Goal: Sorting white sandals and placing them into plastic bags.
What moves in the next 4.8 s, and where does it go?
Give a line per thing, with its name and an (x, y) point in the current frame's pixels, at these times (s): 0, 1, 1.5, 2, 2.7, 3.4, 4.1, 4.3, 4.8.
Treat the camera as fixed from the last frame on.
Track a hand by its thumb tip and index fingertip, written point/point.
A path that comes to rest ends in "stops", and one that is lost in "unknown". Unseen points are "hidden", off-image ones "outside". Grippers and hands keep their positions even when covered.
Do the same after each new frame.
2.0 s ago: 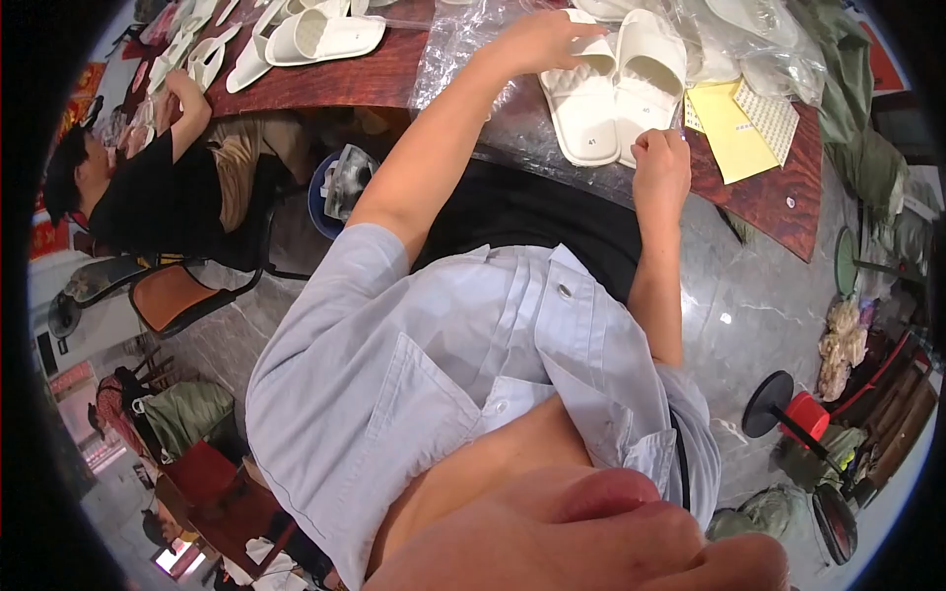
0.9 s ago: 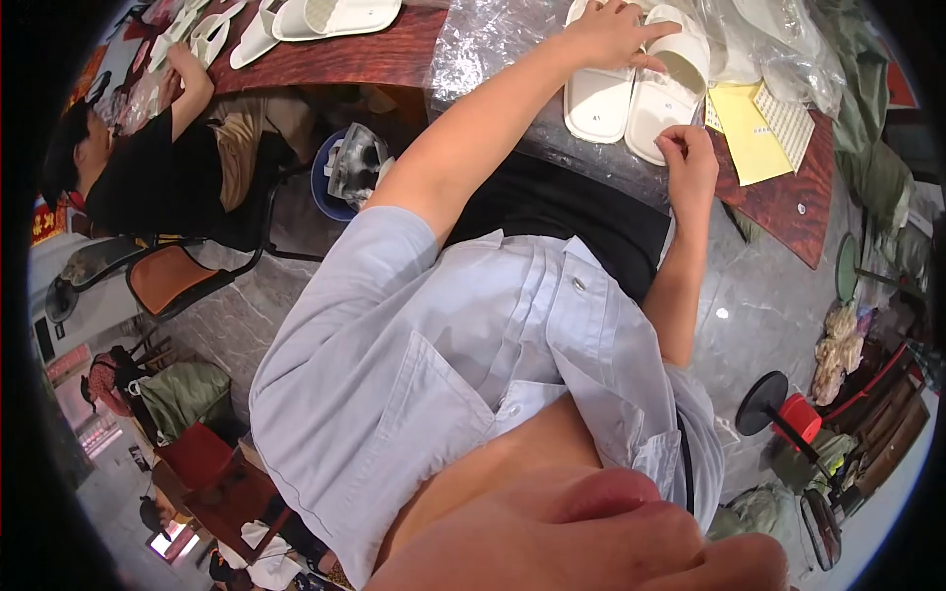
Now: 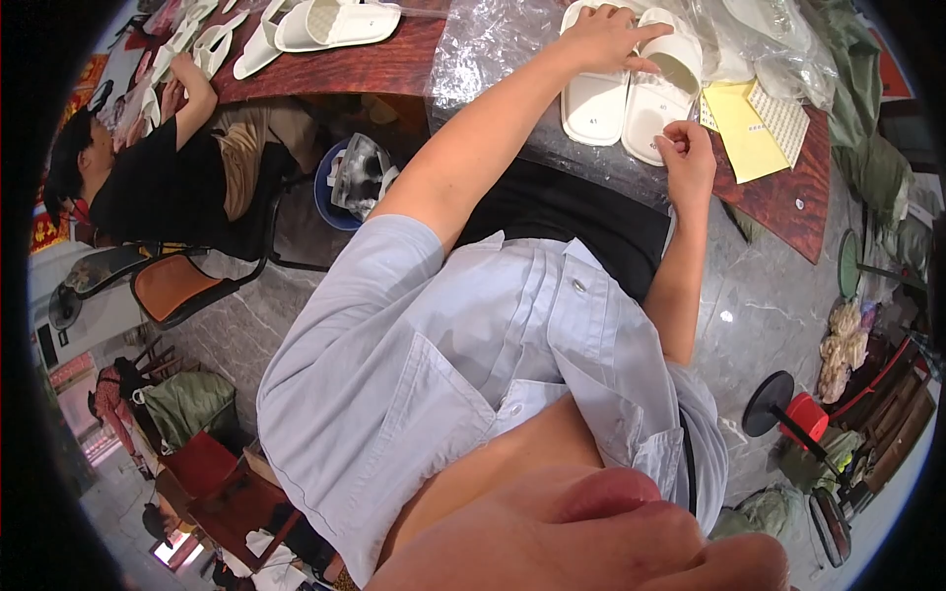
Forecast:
pair of white sandals: (630, 80) (409, 25) outside hidden hidden hidden hidden hidden hidden
pair of white sandals: hidden hidden hidden outside (627, 88) (610, 131) (609, 125) (605, 124) (563, 73)
clear plastic bag: hidden hidden hidden outside (634, 81) (613, 134) (608, 122) (605, 121) (568, 76)
left hand: (656, 73)/(669, 28) (407, 1)/outside outside outside outside (523, 77)/(498, 80) (512, 42)/(496, 36) (505, 47)/(493, 42) outside
right hand: (661, 141)/(668, 134) (673, 140)/(685, 124) (692, 167)/(707, 151) (669, 150)/(681, 131) (678, 142)/(688, 126) (671, 147)/(681, 128) (671, 132)/(683, 115) (667, 131)/(680, 113) (670, 132)/(671, 112)

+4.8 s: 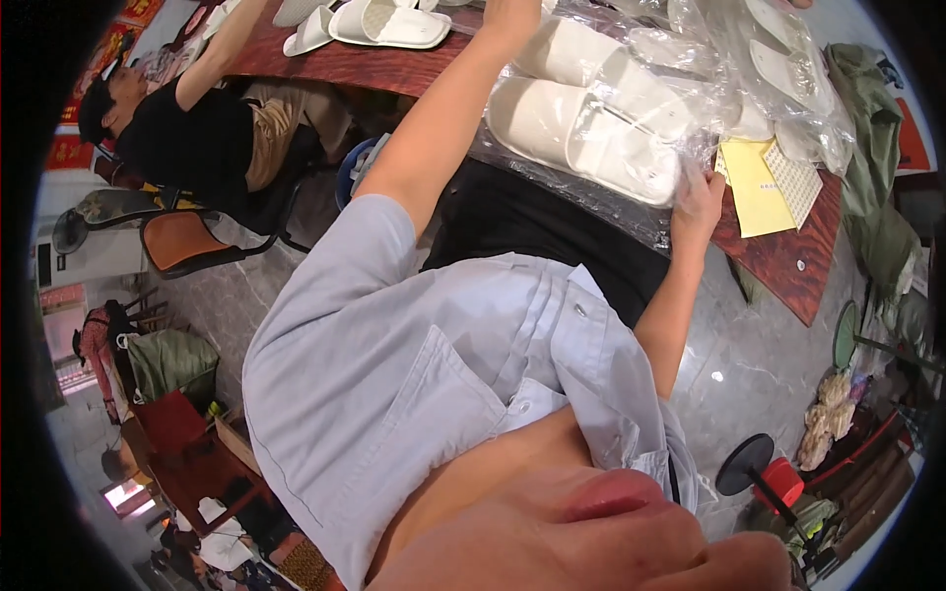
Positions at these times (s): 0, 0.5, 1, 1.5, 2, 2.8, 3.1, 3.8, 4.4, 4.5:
pair of white sandals: (594, 109) (596, 119) (605, 123) (608, 121) (605, 118) (673, 147) (723, 193) (732, 210) (754, 203) (622, 178)
clear plastic bag: (599, 112) (600, 121) (611, 128) (606, 119) (601, 113) (606, 119) (599, 118) (573, 110) (589, 115) (533, 79)
left hand: outside (563, 36)/(571, 25) (561, 38)/(564, 27) (569, 38)/(576, 25) (569, 38)/(575, 27) (578, 57)/(583, 39) (574, 56)/(582, 37) (663, 186)/(682, 151) (662, 184)/(673, 150) (659, 126)/(668, 101)
right hand: (687, 182)/(691, 163) (691, 167)/(699, 139) (704, 182)/(707, 153) (747, 118)/(734, 99) (711, 124)/(703, 113) (675, 157)/(674, 150) (724, 211)/(724, 204) (740, 225)/(743, 222) (788, 205)/(784, 167) (661, 185)/(655, 152)

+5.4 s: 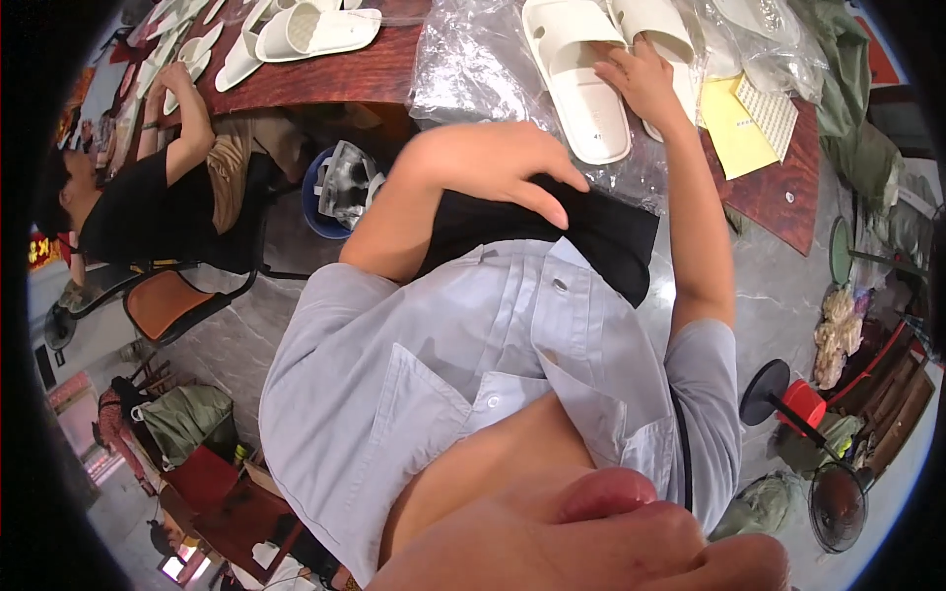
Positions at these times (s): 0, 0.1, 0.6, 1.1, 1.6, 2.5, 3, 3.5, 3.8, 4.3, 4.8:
left hand: (558, 227)/(580, 189) (535, 154)/(551, 122) (477, 104)/(464, 97) (593, 74)/(597, 35) (645, 70)/(653, 19) (646, 65)/(654, 16) (646, 68)/(656, 18) (639, 60)/(653, 17) (632, 59)/(644, 12) (633, 57)/(643, 13) (626, 25)/(616, 1)
right hand: (607, 63)/(604, 45) (624, 73)/(616, 55) (682, 114)/(682, 102) (677, 138)/(686, 130) (673, 127)/(684, 128) (683, 125)/(688, 127) (685, 129)/(690, 125) (671, 132)/(678, 129) (667, 127)/(679, 120) (670, 121)/(680, 109) (681, 129)/(684, 108)

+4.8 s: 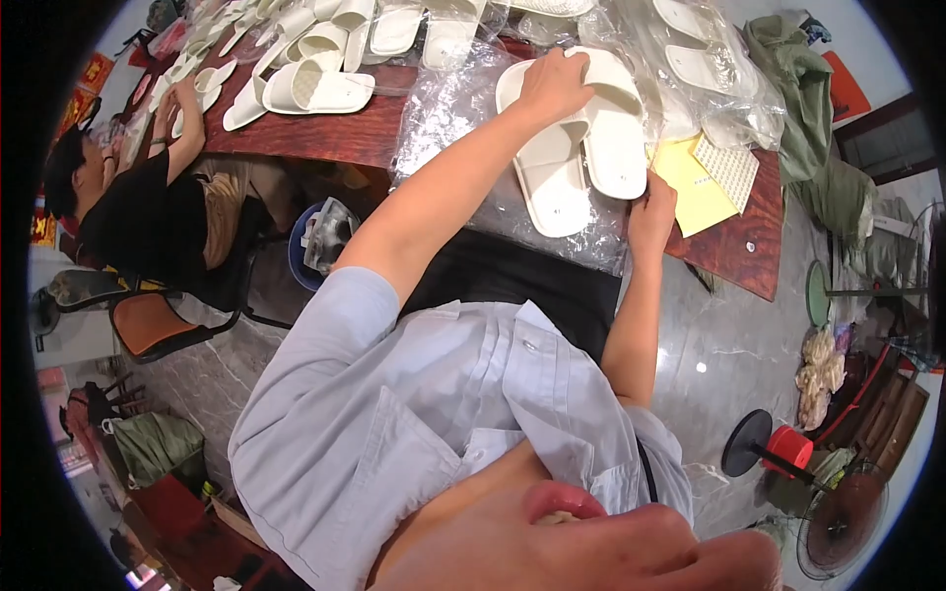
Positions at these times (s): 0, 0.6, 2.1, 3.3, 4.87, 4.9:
pair of white sandals: (579, 136) (484, 51) hidden hidden hidden hidden
pair of white sandals: (426, 27) hidden hidden outside (558, 136) (558, 138)
clear plastic bag: (426, 33) hidden hidden outside (553, 149) (552, 151)
left hand: (591, 94)/(584, 71) outside (595, 180)/(612, 143) (612, 176)/(608, 129) (595, 201)/(614, 177) (596, 217)/(617, 191)
right hand: (643, 192)/(646, 171) (640, 192)/(640, 181) (638, 201)/(638, 181) outside (606, 88)/(598, 69) (604, 89)/(596, 70)

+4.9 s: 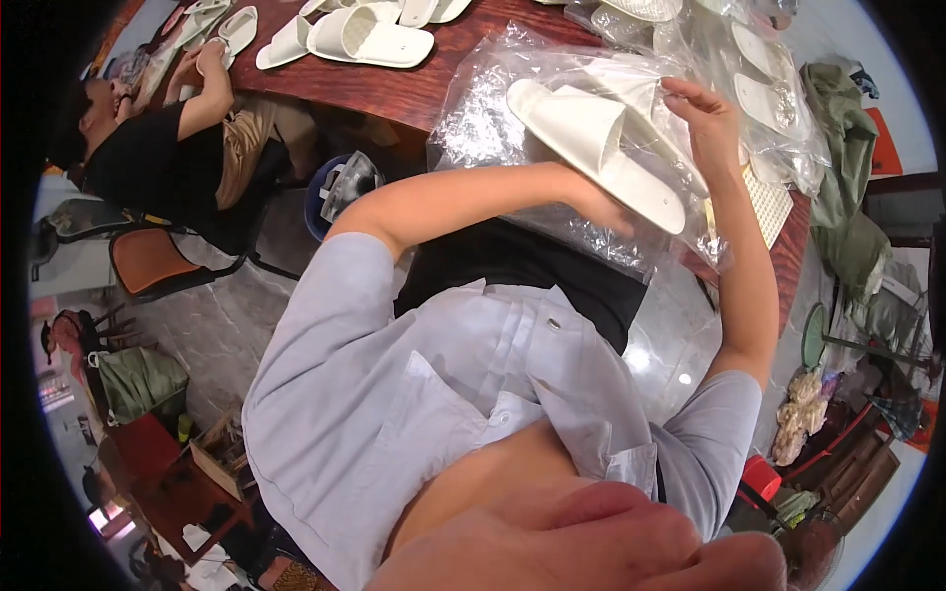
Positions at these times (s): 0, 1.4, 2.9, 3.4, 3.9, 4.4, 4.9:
pair of white sandals: (613, 139) (574, 148) (627, 166) (647, 176) (643, 176) (649, 185) (726, 237)
clear plastic bag: (606, 151) (577, 157) (568, 146) (571, 145) (571, 145) (538, 148) (560, 153)
left hand: (638, 226)/(662, 205) (514, 86)/(509, 86) (500, 88)/(503, 66) (474, 61)/(488, 24) (685, 107)/(701, 69) (597, 194)/(611, 147) (600, 197)/(613, 150)
right hand: (672, 104)/(668, 83) (635, 178)/(617, 161) (625, 177)/(633, 174) (645, 190)/(644, 178) (639, 187)/(640, 160) (651, 198)/(649, 186) (737, 245)/(736, 227)

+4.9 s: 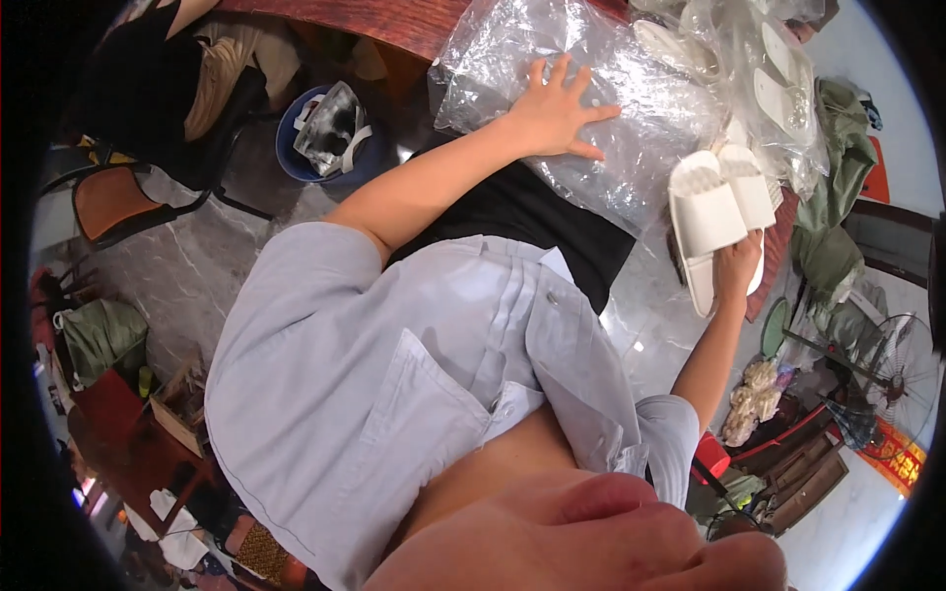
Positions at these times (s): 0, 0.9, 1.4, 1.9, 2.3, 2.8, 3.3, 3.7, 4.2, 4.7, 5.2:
pair of white sandals: (718, 219) (620, 86) (629, 97) (626, 102) (626, 102) (630, 99) (631, 99) (627, 99) stops
clear plastic bag: (576, 103) (540, 68) (577, 99) (553, 89) stops
left hand: (599, 156)/(619, 112) (584, 141)/(603, 98) (541, 123)/(555, 84) (510, 81)/(519, 61) (577, 118)/(602, 87) (618, 140)/(636, 124) (616, 134)/(633, 122) (614, 134)/(630, 122) (614, 131)/(628, 123) (613, 129)/(628, 120) (638, 121)/(651, 93)
right hand: (725, 229)/(728, 211) (621, 90)/(626, 99) (604, 79)/(616, 75) (659, 133)/(658, 113) (658, 161)/(665, 157) (658, 166)/(664, 165) (655, 168)/(666, 167) (655, 166)/(665, 166) (664, 168)/(669, 167) (657, 161)/(671, 155) (648, 159)/(666, 149)

